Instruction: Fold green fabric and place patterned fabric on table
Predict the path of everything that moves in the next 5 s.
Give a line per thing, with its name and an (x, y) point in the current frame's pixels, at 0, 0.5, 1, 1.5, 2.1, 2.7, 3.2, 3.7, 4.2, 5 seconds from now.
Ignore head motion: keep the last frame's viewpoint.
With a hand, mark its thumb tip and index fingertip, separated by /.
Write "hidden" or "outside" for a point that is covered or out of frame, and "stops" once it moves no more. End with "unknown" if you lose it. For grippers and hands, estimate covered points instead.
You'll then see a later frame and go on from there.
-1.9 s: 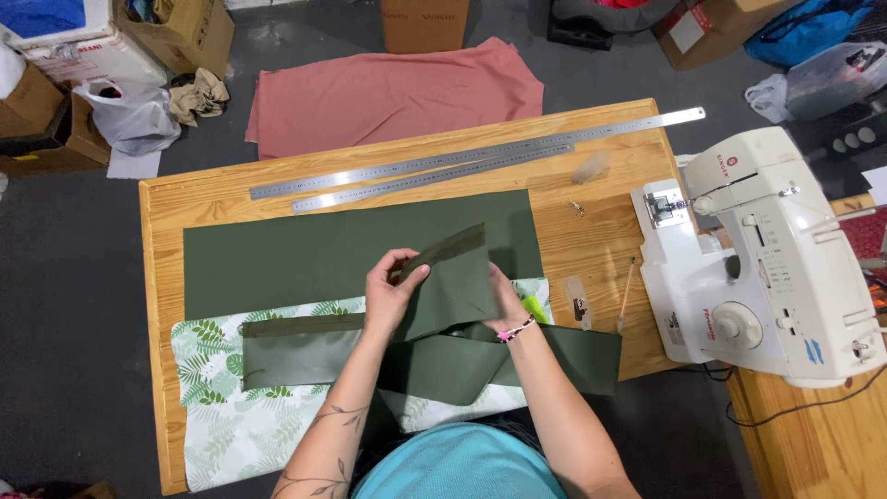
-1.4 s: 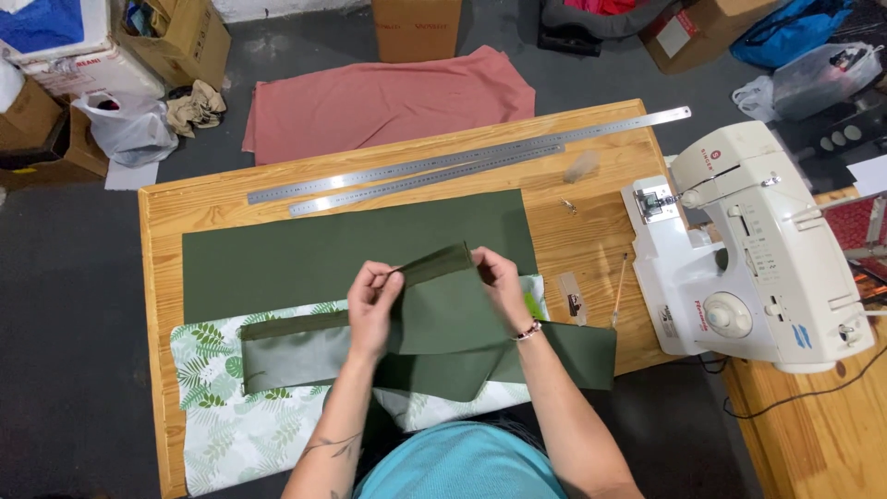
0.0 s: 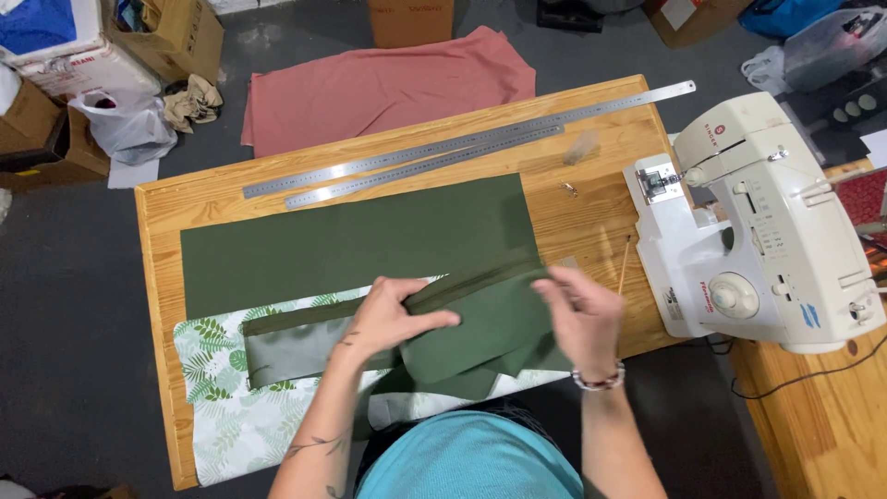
green fabric strip with zipper: (450, 326) (414, 272) (427, 234) (409, 222) (406, 220) (405, 216) (406, 218) (406, 219) (407, 217) (397, 221)
small metal pin: hidden hidden hidden hidden hidden hidden (574, 194) (551, 191) (522, 171) (520, 169)
left hand: (450, 323)/(430, 315) (371, 229)/(359, 226) (433, 193)/(439, 179) (513, 196)/(523, 177) (513, 199)/(520, 175) (513, 203)/(519, 175) (513, 203)/(519, 175) (514, 204)/(520, 174) (515, 202)/(519, 177) (503, 183)/(495, 182)
right hand: (541, 283)/(546, 274) (530, 236)/(531, 231) (518, 200)/(521, 202) (518, 197)/(527, 202) (521, 193)/(528, 202) (568, 197)/(579, 194) (573, 196)/(578, 195) (551, 195)/(553, 189) (522, 173)/(526, 172) (522, 173)/(524, 174)

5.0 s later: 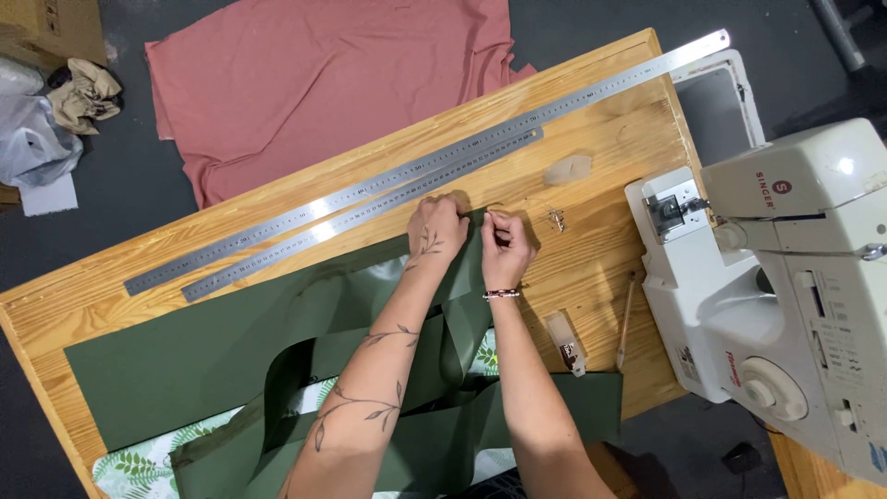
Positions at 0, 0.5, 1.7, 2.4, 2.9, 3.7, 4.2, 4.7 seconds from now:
green fabric strip with zipper: (333, 305) (337, 304) (336, 308) (335, 309) (334, 309) (328, 308) (348, 308) (358, 322)
small metal pin: (486, 212) (485, 217) (487, 220) (489, 226) (488, 228) (480, 230) (491, 224) (491, 224)
left hand: (469, 218)/(458, 216) (465, 222)/(465, 216) (472, 241)/(472, 225) (479, 240)/(475, 225) (478, 247)/(477, 231) (469, 240)/(473, 228) (472, 223)/(484, 214) (498, 339)/(490, 300)
right hand: (490, 216)/(492, 220) (487, 216)/(491, 220) (493, 222)/(497, 220) (493, 228)/(499, 227) (494, 230)/(498, 226) (489, 234)/(483, 228) (508, 262)/(515, 232) (551, 382)/(542, 369)

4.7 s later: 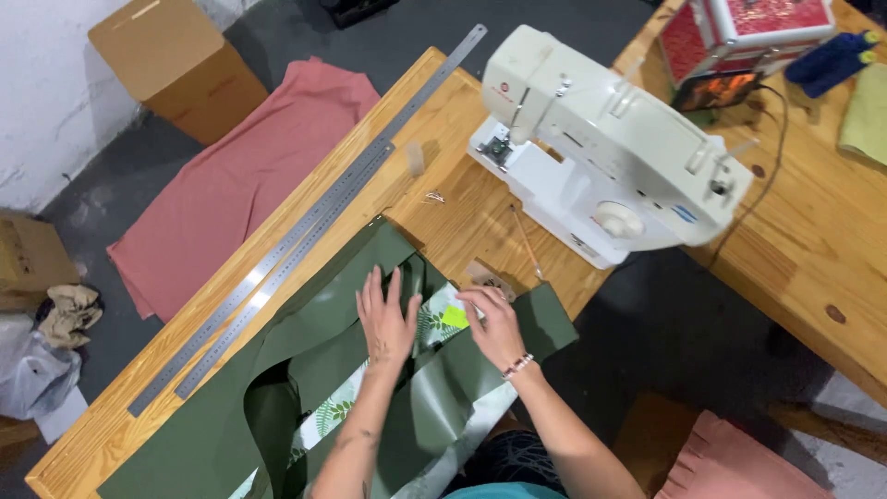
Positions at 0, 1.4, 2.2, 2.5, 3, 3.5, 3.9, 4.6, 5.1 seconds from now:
green fabric strip with zipper: (298, 330) (298, 337) (341, 359) (340, 356) (363, 353) (370, 354) (375, 358) (365, 345) (364, 342)
long plain green fabric strip: (437, 402) (437, 402) (420, 411) (426, 418) stops
left hand: (417, 296)/(396, 271) (310, 453)/(270, 441) (390, 450)/(360, 413) (330, 474)/(291, 458) (336, 468)/(309, 437) (354, 445)/(344, 433) (349, 456)/(347, 444) (329, 426)/(324, 411) (311, 433)/(308, 422)
right hand: (469, 305)/(454, 297) (483, 378)/(470, 382) (341, 446)/(334, 455) (358, 408)/(354, 402) (388, 364)/(380, 369) (358, 442)/(335, 438) (358, 450)/(349, 436) (335, 408)/(330, 380) (447, 208)/(452, 203)

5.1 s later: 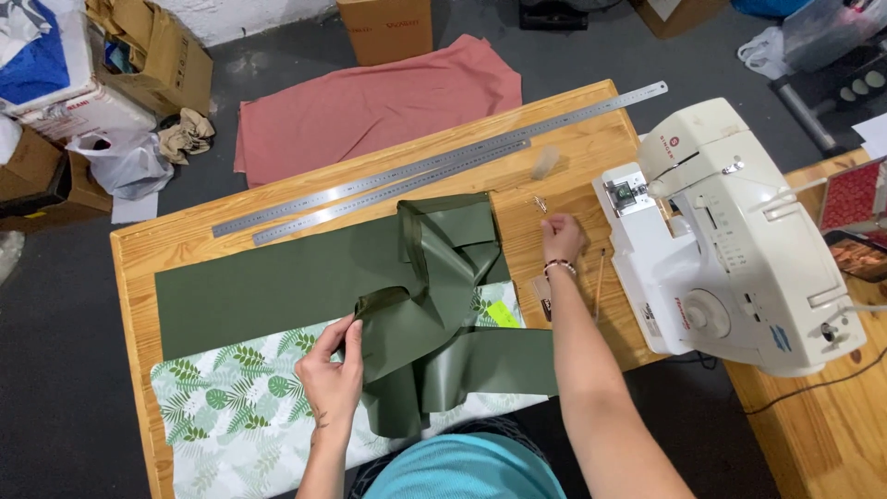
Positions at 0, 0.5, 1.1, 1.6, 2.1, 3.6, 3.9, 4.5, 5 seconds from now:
green fabric strip with zipper: (430, 284) (425, 277) (421, 277) (339, 288) (312, 270) (262, 263) (264, 265) (266, 265) (288, 259)
small metal pin: hidden hidden (545, 208) (537, 234) (446, 227) (174, 276) stops
left hand: (355, 326)/(355, 318) (353, 318)/(351, 309) (347, 324)/(345, 316) (193, 342)/(180, 336) (154, 298)/(147, 296) (145, 289)/(145, 284) (149, 287)/(151, 279) (145, 288)/(150, 285) (162, 280)/(157, 284)
right hand: (543, 222)/(550, 220) (543, 212)/(543, 212) (548, 218)/(553, 214) (536, 236)/(539, 230) (443, 243)/(444, 246) (178, 290)/(176, 289) (169, 279)/(166, 278) (167, 271)/(164, 270) (178, 275)/(173, 272)

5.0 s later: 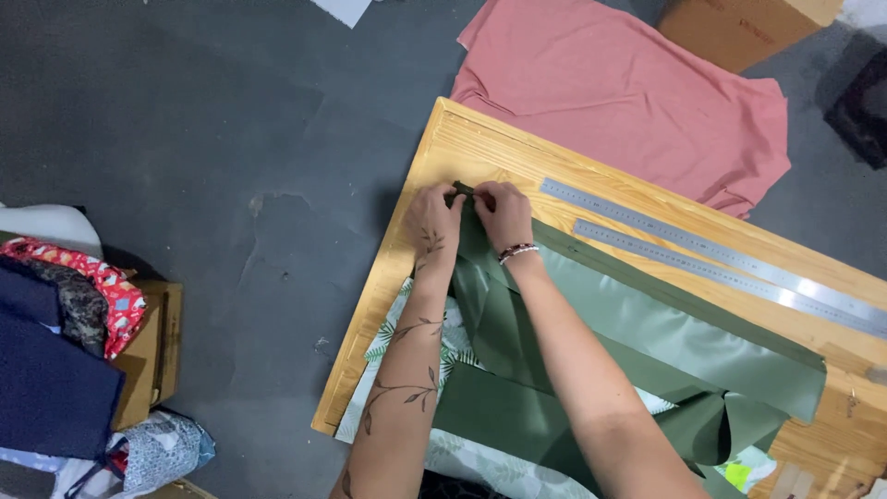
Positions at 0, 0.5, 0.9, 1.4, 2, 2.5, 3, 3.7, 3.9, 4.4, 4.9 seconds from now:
green fabric strip with zipper: (631, 298) (642, 302) (646, 304) (647, 308) (650, 309) (647, 308) (646, 309) (648, 310) (650, 311) (676, 325) (670, 324)
left hand: (465, 198)/(453, 196) (465, 198)/(455, 193) (461, 198)/(455, 193) (455, 196)/(456, 194) (456, 198)/(458, 193) (457, 193)/(454, 191) (454, 192)/(451, 193) (454, 199)/(446, 195) (454, 202)/(442, 194) (585, 306)/(586, 276) (606, 342)/(608, 302)
right hand: (476, 200)/(475, 194) (475, 201)/(476, 197) (476, 201)/(476, 197) (475, 204)/(476, 200) (476, 198)/(474, 195) (476, 195)/(477, 193) (476, 194)/(477, 192) (488, 216)/(486, 204) (508, 279)/(501, 272) (634, 362)/(627, 355) (818, 395)/(852, 390)

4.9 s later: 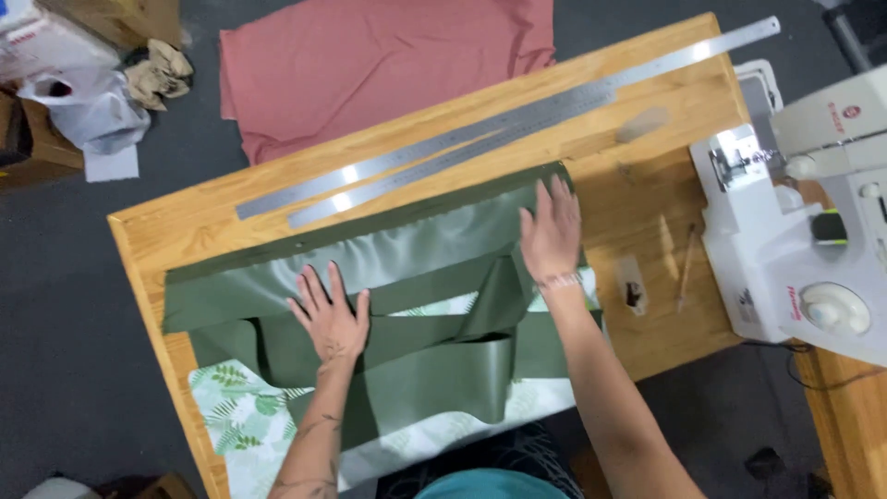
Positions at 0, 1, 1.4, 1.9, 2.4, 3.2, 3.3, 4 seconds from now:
small metal pin: hidden hidden hidden hidden hidden (618, 182) (606, 184) (527, 186)
left hand: (365, 293)/(333, 265) (276, 263)/(196, 262) (277, 260)/(197, 262) (476, 240)/(460, 203) (481, 238)/(462, 200) (496, 219)/(472, 181) stops
right hand: (524, 209)/(540, 184) (488, 212)/(541, 165) (479, 221)/(540, 166) (481, 223)/(540, 166) (492, 214)/(541, 167) (592, 203)/(597, 209) (594, 187)/(600, 192) (523, 189)/(527, 190)

